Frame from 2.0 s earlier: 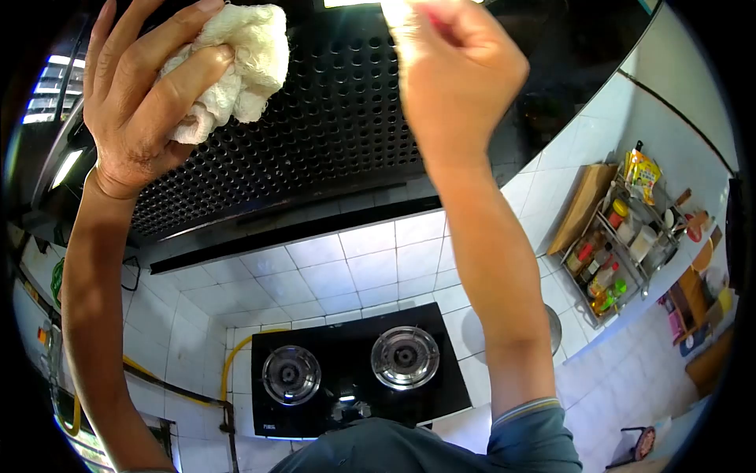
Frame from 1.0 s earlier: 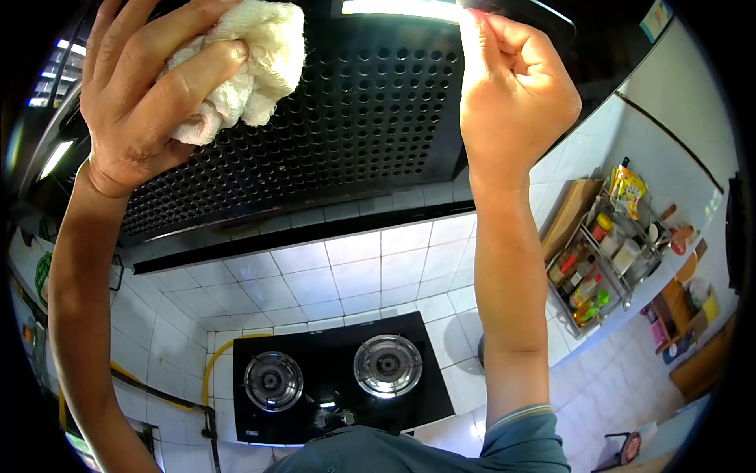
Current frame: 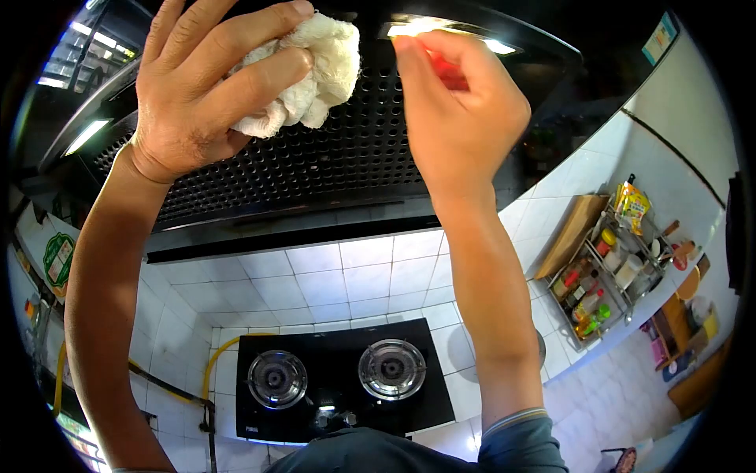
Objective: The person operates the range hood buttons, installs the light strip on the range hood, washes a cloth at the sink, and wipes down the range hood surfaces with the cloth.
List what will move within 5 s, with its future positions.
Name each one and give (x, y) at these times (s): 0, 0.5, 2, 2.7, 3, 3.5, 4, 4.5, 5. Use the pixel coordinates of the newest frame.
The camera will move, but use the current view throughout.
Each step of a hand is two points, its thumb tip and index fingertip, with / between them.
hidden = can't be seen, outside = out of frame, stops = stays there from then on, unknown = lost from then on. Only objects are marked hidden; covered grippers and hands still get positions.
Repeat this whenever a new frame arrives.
white cleaning cloth: (305, 71) (492, 230) hidden outside outside outside outside outside hidden
left hand: (281, 78)/(285, 63) (457, 265)/(492, 221) (459, 60)/(452, 86) (414, 46)/(405, 81) (419, 42)/(402, 58) (396, 47)/(398, 38) (400, 47)/(400, 50) (360, 38)/(348, 48) (110, 124)/(113, 132)
right hand: (406, 43)/(416, 36) (483, 257)/(459, 176) unknown

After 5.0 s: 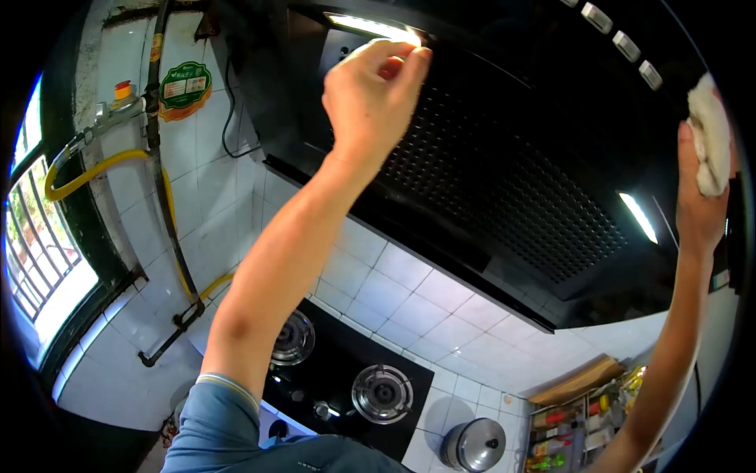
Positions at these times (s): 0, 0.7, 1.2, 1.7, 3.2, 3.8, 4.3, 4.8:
left hand: (422, 52)/(406, 56) (350, 34)/(343, 36) (332, 19)/(329, 18) (329, 20)/(325, 18) (325, 14)/(323, 15) (323, 21)/(318, 25) (340, 20)/(344, 38) (337, 24)/(352, 22)

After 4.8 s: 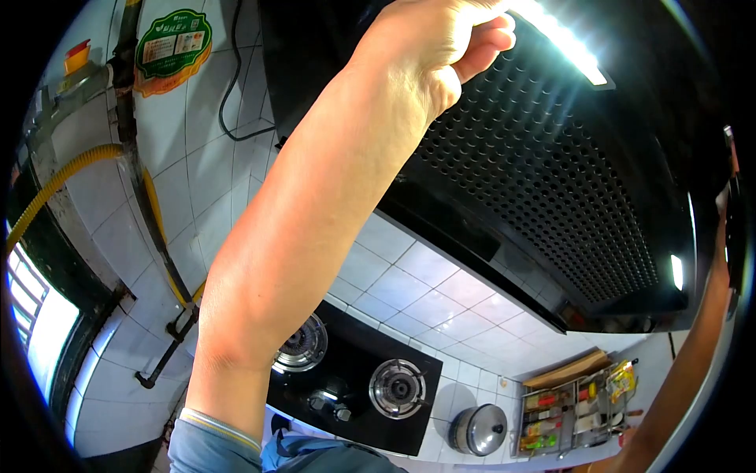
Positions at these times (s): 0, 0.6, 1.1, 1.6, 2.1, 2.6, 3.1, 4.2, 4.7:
white cleaning cloth: hidden hidden hidden hidden hidden hidden hidden (614, 138) (567, 99)
left hand: outside/(503, 2) outside/(497, 5) (568, 44)/(569, 73) (594, 75)/(587, 101) (549, 42)/(541, 47) (556, 58)/(546, 60) (567, 56)/(555, 60) (536, 24)/(540, 26) (480, 17)/(472, 10)

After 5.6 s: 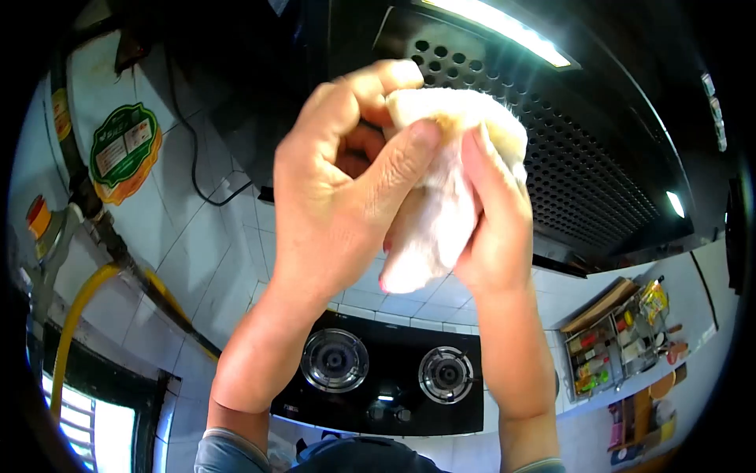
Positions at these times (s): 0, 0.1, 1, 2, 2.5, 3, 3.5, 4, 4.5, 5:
white cleaning cloth: (443, 183) (430, 221) outside hidden hidden hidden hidden hidden hidden hidden
left hand: (426, 124)/(408, 87) (416, 158)/(402, 152) outside unknown
right hand: (465, 120)/(423, 112) (475, 179)/(417, 146) outside unknown

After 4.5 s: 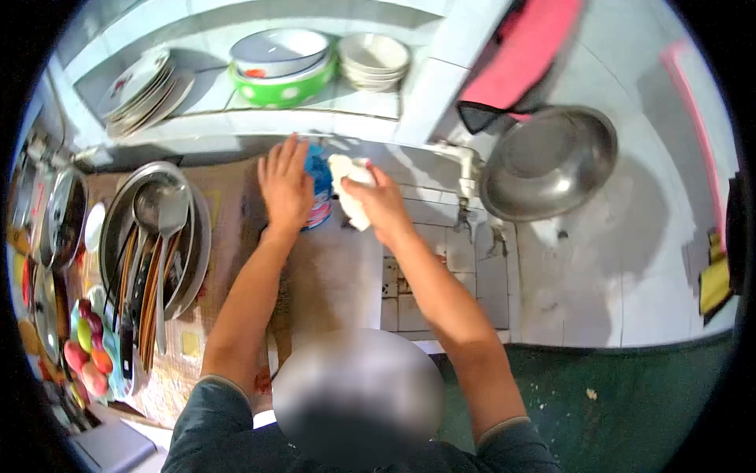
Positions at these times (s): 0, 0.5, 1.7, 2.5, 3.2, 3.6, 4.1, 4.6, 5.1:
white cleaning cloth: (351, 189) (531, 425) hidden hidden hidden hidden hidden hidden hidden
left hand: (302, 172)/(304, 137) (453, 355)/(464, 332) unknown
right hand: (342, 177)/(350, 164) (541, 434)/(539, 403) unknown

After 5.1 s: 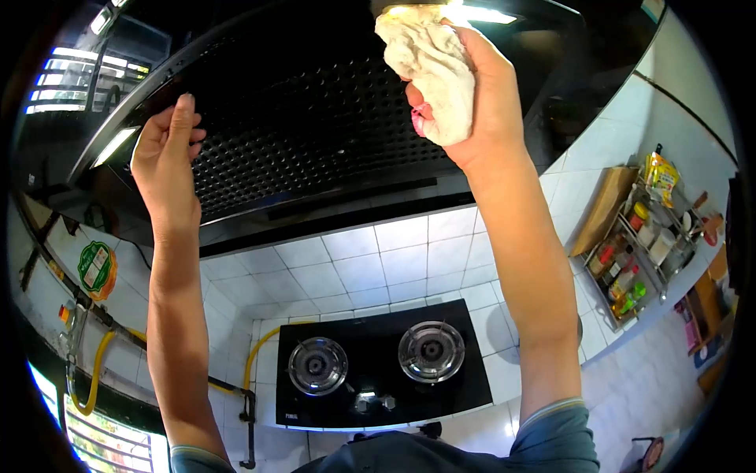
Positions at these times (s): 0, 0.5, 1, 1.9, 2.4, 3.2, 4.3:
white cleaning cloth: (430, 71) (467, 66) (445, 65) (447, 74) (440, 74) (413, 88) (279, 25)
left hand: (181, 95)/(190, 105) (208, 73)/(212, 93) (353, 25)/(333, 49) (371, 31)/(343, 45) (379, 28)/(356, 62) (380, 38)/(363, 30) (220, 36)/outside
right hand: (464, 29)/(419, 37) (475, 20)/(440, 30) (478, 25)/(444, 25) (473, 15)/(444, 10) (463, 17)/(432, 21) (423, 45)/(400, 49) (510, 18)/(523, 27)

